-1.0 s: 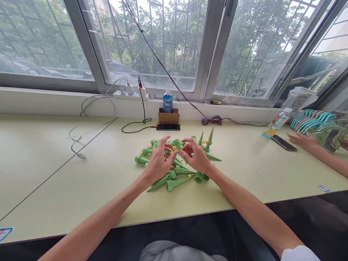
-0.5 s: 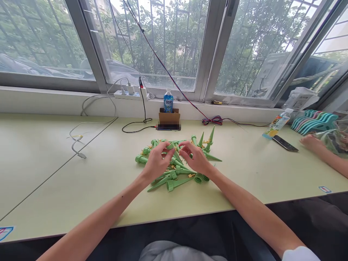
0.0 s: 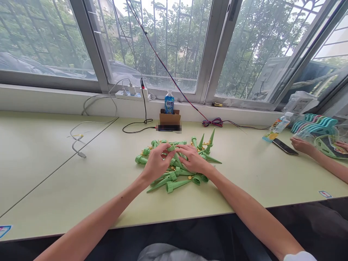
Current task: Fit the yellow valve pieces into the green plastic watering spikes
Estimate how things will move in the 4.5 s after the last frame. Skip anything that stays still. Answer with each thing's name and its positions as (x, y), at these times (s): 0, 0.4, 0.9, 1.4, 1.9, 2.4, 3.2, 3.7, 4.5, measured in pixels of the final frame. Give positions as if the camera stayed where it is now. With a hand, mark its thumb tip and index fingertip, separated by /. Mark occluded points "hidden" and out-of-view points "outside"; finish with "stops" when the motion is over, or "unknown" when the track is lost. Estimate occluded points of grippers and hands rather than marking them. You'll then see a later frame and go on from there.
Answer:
small yellow valve piece: hidden hidden hidden hidden (191, 152) (176, 153) (178, 152) (179, 151) (181, 151)
left hand: (176, 151)/(173, 154) (176, 151)/(174, 154) (178, 151)/(175, 153) (176, 146)/(178, 153) (172, 143)/(171, 150) (174, 144)/(176, 150) (177, 151)/(176, 158) (180, 153)/(177, 161) (181, 154)/(176, 161)
right hand: (179, 157)/(174, 152) (178, 158)/(172, 154) (180, 157)/(175, 159) (182, 158)/(179, 159) (183, 150)/(181, 150) (177, 155)/(176, 153) (178, 153)/(180, 152) (180, 152)/(180, 150) (182, 151)/(181, 149)

